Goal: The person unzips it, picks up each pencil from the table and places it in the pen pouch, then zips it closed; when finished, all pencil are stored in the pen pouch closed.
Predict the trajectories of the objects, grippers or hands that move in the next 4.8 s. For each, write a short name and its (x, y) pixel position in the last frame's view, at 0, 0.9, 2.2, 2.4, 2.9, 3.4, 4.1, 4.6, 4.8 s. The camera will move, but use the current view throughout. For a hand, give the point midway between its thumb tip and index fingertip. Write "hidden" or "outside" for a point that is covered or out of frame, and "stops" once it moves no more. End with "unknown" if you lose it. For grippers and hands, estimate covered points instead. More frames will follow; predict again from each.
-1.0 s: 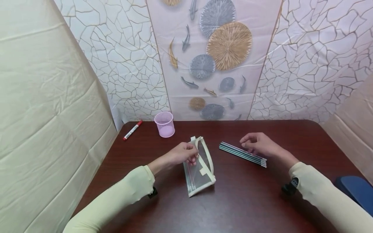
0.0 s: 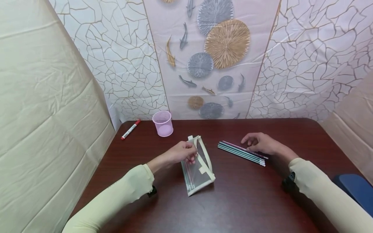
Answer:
pink striped pencil: (245, 150) (246, 145) (205, 152) (205, 154) (203, 157) hidden hidden hidden hidden
right hand: (247, 146) (245, 143) (208, 152) (208, 155) (207, 158) (219, 148) (244, 145) (245, 148) (245, 148)

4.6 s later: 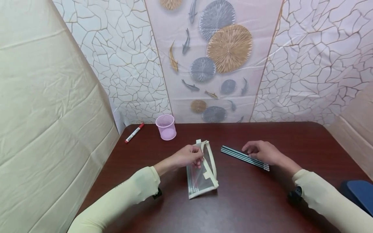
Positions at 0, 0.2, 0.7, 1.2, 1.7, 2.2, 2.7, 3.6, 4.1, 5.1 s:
teal striped pencil: (246, 155) (246, 155) (246, 154) (245, 150) (233, 152) (220, 156) (211, 159) hidden hidden hidden
right hand: (249, 152) (249, 152) (248, 152) (247, 150) (235, 151) (223, 155) (215, 161) (209, 166) (224, 155) (250, 153)

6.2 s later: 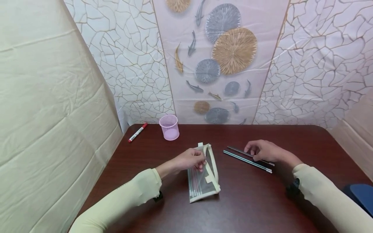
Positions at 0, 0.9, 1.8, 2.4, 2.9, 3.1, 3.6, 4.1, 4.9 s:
dark striped pencil: (251, 156) (232, 149) (211, 161) hidden hidden hidden hidden hidden hidden
right hand: (252, 155) (233, 149) (214, 166) (214, 171) (229, 159) (239, 155) (250, 154) (252, 158) (252, 157)

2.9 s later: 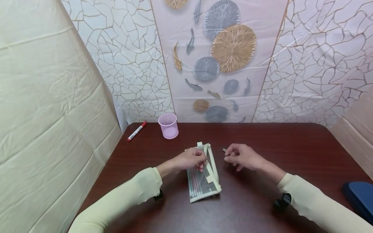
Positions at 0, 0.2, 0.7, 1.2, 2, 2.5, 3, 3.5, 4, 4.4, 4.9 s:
teal striped pencil: (247, 159) (247, 159) (247, 159) (247, 159) (248, 157) (246, 148) (236, 147) (218, 154) (212, 161) (212, 164) hidden
right hand: (228, 157) (238, 153) (250, 152) (251, 156) (252, 155) (249, 149) (240, 148) (221, 155) (215, 166) stops

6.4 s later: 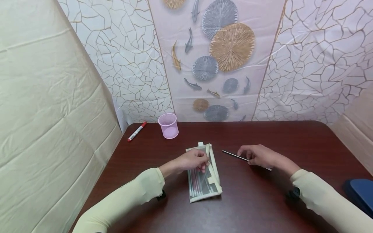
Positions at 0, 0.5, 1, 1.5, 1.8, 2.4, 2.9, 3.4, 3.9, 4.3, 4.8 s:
dark striped pencil: (247, 160) (247, 162) (234, 161) (220, 157) (213, 157) (212, 159) (210, 164) hidden hidden hidden hidden
right hand: (245, 159) (245, 160) (234, 157) (222, 152) (217, 156) (214, 160) (213, 165) (218, 162) (225, 180) (225, 185) (221, 182)

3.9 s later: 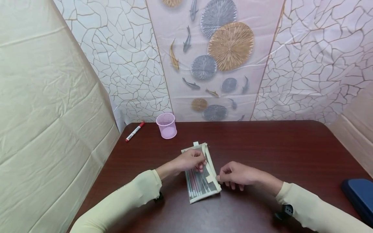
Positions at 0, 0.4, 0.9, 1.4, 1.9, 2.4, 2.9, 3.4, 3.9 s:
mesh zipper pen pouch: (202, 173) (202, 173) (201, 172) (200, 169) (198, 167) (198, 165) (207, 159) (205, 158) (208, 161)
left hand: (208, 162) (208, 162) (209, 161) (212, 174) (213, 187) (210, 185) (205, 174) (203, 176) (203, 180)
right hand: (224, 181) (224, 185) (220, 182) (219, 185) (215, 182) (215, 182) (217, 181) (216, 180) (223, 173)

